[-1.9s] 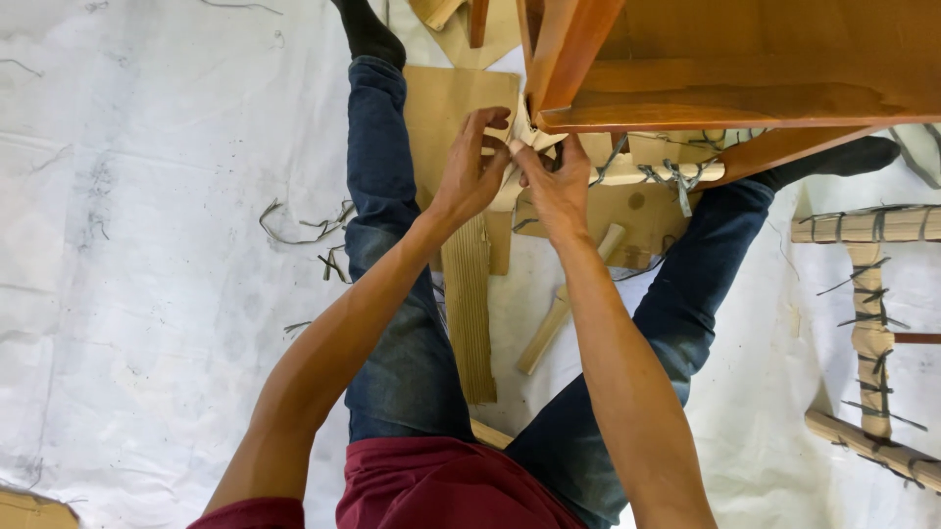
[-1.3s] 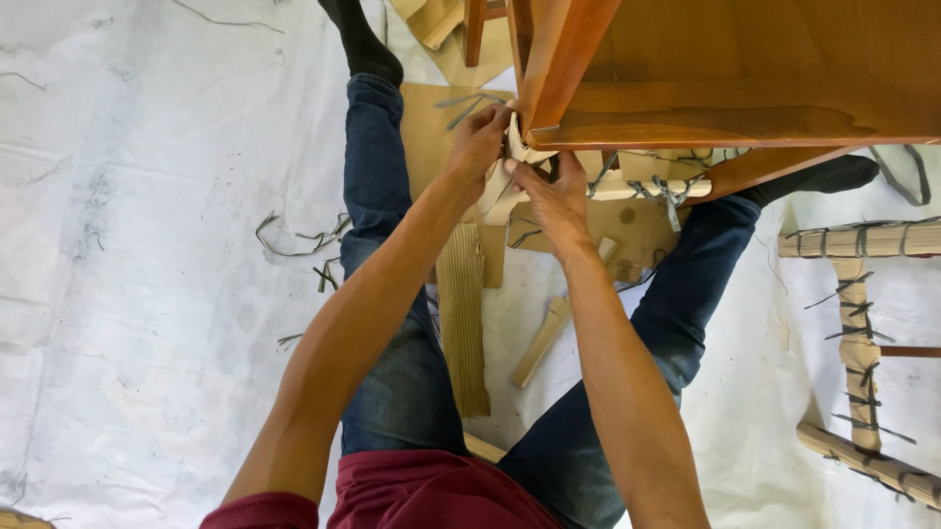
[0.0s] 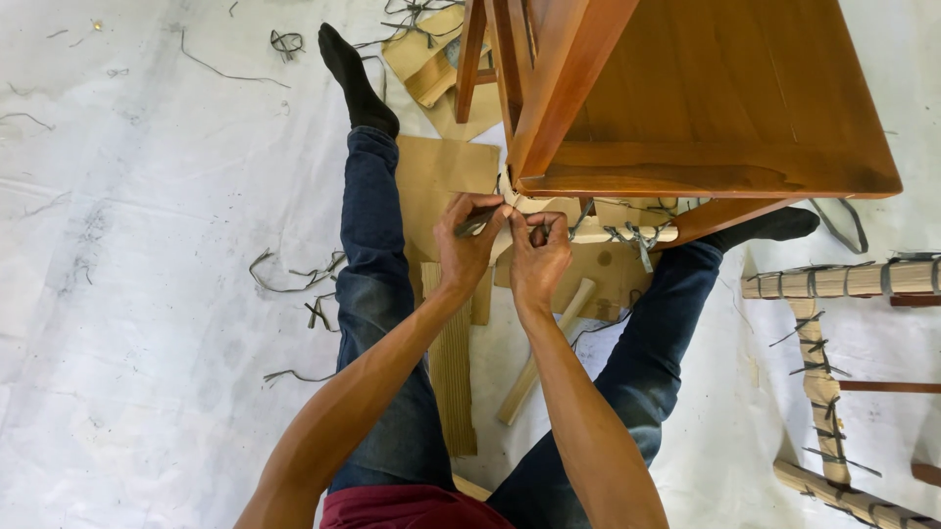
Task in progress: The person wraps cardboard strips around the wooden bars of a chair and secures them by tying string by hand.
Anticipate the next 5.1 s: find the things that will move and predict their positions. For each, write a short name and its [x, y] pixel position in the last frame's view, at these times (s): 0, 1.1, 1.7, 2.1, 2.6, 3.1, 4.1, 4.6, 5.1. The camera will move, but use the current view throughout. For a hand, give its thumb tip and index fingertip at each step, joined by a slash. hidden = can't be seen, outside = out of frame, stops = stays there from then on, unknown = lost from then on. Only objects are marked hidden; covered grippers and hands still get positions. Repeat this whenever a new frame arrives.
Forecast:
folded cardboard strip: [507, 206] [500, 207] [500, 207] [500, 207] [500, 207] [497, 199] [486, 207] stops
grey string: [488, 220] [519, 229] [491, 224] [524, 214] [549, 216] [555, 215] [488, 176] [490, 175] [485, 168]
left hand: [506, 208]/[499, 199] [519, 214]/[502, 218] [501, 237]/[491, 229] [514, 224]/[502, 217] [462, 193]/[458, 162] [519, 207]/[491, 162] [466, 178]/[486, 130] [498, 164]/[508, 159] [468, 161]/[460, 165]
right hand: [515, 210]/[531, 226] [544, 238]/[541, 230] [500, 243]/[495, 234] [561, 251]/[558, 243] [547, 245]/[550, 227] [548, 233]/[561, 221] [488, 202]/[506, 193] [482, 193]/[507, 186] [483, 193]/[509, 191]

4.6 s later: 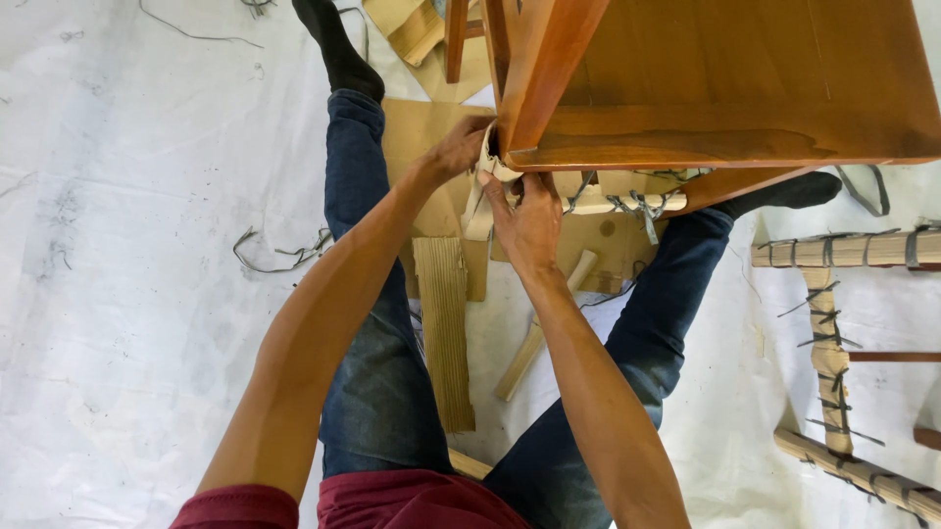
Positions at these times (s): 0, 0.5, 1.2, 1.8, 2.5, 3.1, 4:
grey string: [490, 150] [484, 144] [473, 155] [510, 183] [495, 189] [490, 182] [498, 183]
left hand: [498, 137]/[509, 130] [464, 136]/[456, 141] [491, 181]/[466, 148] [515, 185]/[484, 180] [488, 178]/[480, 187] [493, 187]/[488, 204] [492, 199]/[491, 196]
right hand: [481, 174]/[508, 164] [482, 173]/[510, 170] [512, 188]/[536, 201] [541, 207]/[542, 216] [488, 216]/[492, 217] [508, 198]/[506, 183] [502, 205]/[490, 187]

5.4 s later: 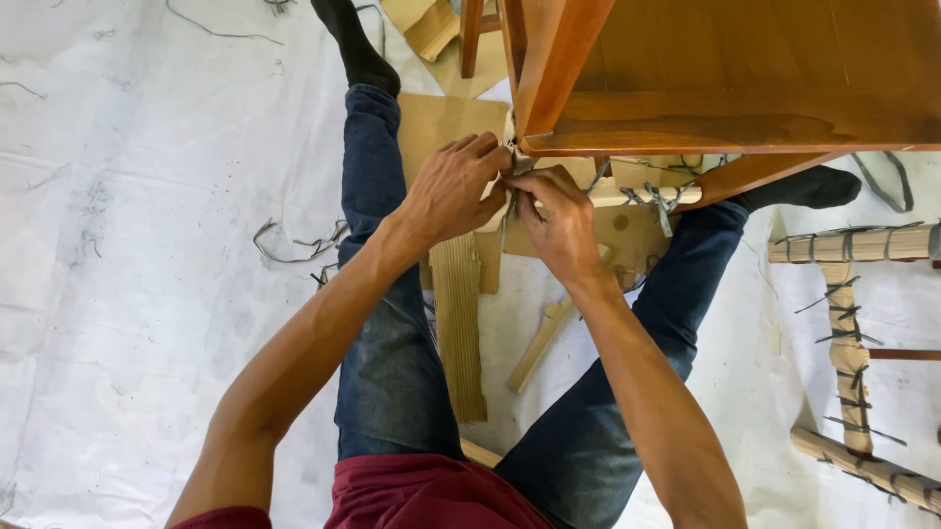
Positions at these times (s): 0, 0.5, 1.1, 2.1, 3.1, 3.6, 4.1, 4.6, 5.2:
grey string: [513, 179] [520, 188] [518, 174] [498, 165] [511, 177] stops
left hand: [503, 187]/[503, 173] [514, 172]/[510, 194] [507, 176]/[511, 181] [462, 146]/[469, 151] [500, 174]/[497, 174] [494, 173]/[501, 177] [496, 177]/[498, 190] [496, 184]/[488, 173] [483, 170]/[477, 165]
right hand: [518, 192]/[513, 177] [525, 191]/[527, 186] [527, 189]/[535, 186] [510, 172]/[537, 161] [526, 185]/[514, 189] [498, 196]/[494, 204] [515, 181]/[505, 189] [517, 171]/[508, 187] [528, 177]/[519, 191]

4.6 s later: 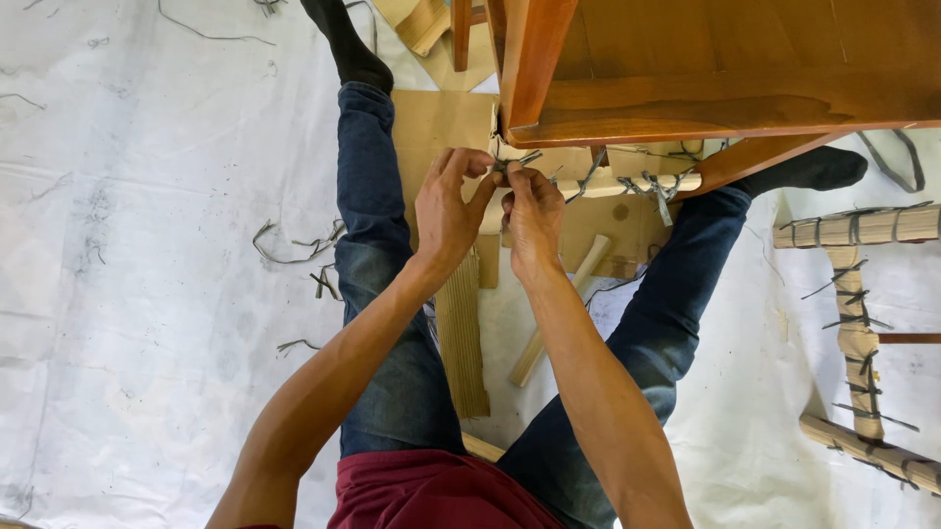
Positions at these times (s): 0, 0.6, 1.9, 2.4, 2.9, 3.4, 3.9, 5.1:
folded cardboard strip: [497, 173] [497, 173] [497, 173] [497, 173] [497, 173] [497, 173] [493, 182] [462, 156]
grey string: [324, 282] [324, 282] [326, 307] [287, 286] [360, 272] [526, 239] [525, 170] [477, 149]
left hand: [493, 176]/[484, 164] [479, 161]/[473, 157] [332, 296]/[319, 287] [262, 273]/[256, 260] [348, 254]/[356, 239] [423, 230]/[432, 219] [493, 135]/[499, 135] [457, 159]/[458, 163]
right hand: [515, 162]/[506, 179] [527, 169]/[518, 183] [466, 416]/[456, 386] [466, 374]/[467, 366] [431, 303]/[446, 268] [529, 258]/[515, 265] [536, 171]/[525, 158] [532, 197]/[527, 194]

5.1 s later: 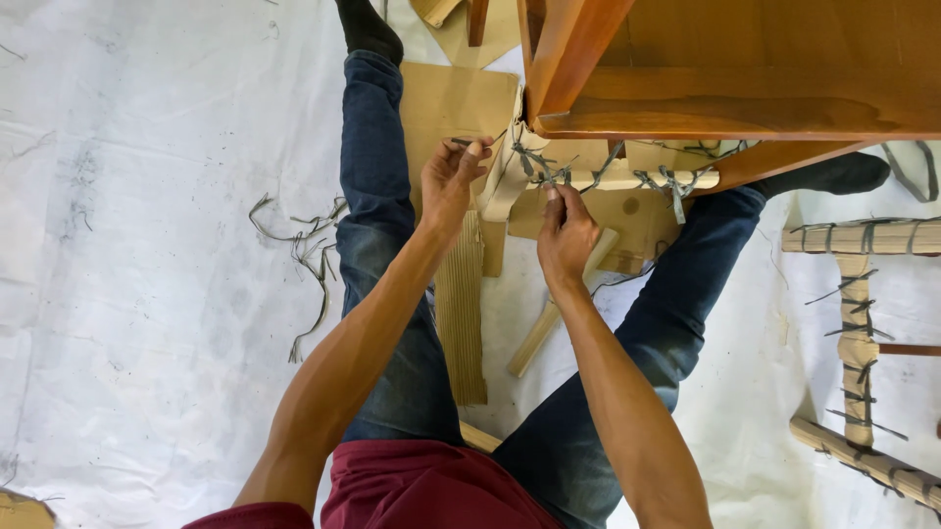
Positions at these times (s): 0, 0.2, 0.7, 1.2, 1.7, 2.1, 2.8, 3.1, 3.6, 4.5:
grey string: [503, 141] [499, 177] [492, 170] [490, 182] [497, 176] [511, 168] [503, 166] [507, 167] [519, 167] [508, 161]
left hand: [476, 146]/[477, 150] [479, 168]/[483, 167] [471, 185]/[473, 182] [499, 204]/[498, 197] [483, 187]/[496, 169] [510, 171]/[500, 172] [500, 173]/[503, 178] [483, 152]/[478, 158] [484, 137]/[480, 140] [483, 137]/[485, 140]
right hand: [552, 192]/[547, 189] [522, 210]/[521, 208] [496, 191]/[502, 184] [508, 194]/[502, 172] [500, 191]/[499, 186] [513, 183]/[517, 182] [503, 187]/[512, 187] [533, 189]/[532, 194] [547, 193]/[545, 202] [510, 172]/[535, 167]

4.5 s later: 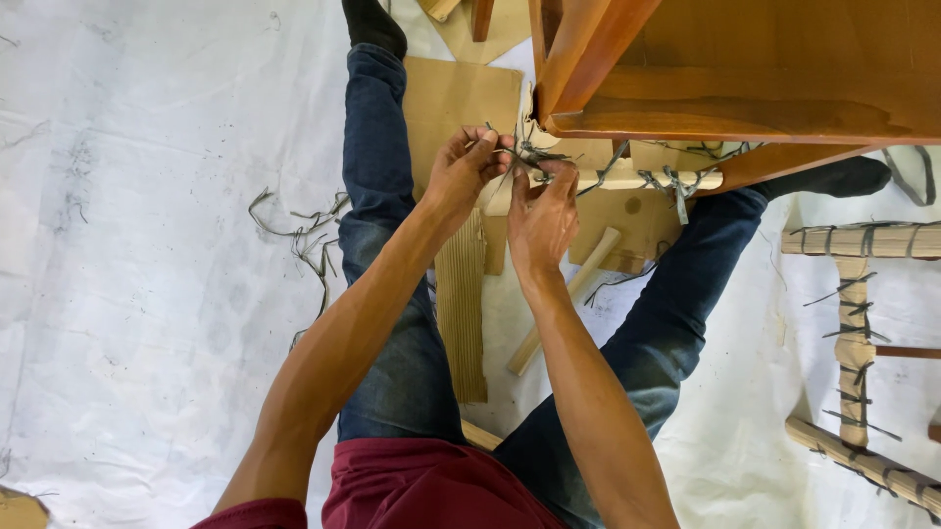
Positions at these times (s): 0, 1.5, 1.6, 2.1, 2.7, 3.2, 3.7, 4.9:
left hand: [491, 132]/[493, 135] [511, 157]/[509, 155] [511, 159]/[508, 157] [516, 160]/[516, 175] [515, 159]/[513, 176] [510, 163]/[510, 174] [507, 163]/[503, 168] [511, 165]/[506, 160]
right hand: [519, 168]/[544, 164] [534, 178]/[522, 183] [530, 178]/[518, 184] [509, 181]/[506, 186] [510, 176]/[505, 183] [518, 175]/[510, 183] [528, 170]/[512, 177] [532, 171]/[520, 175]

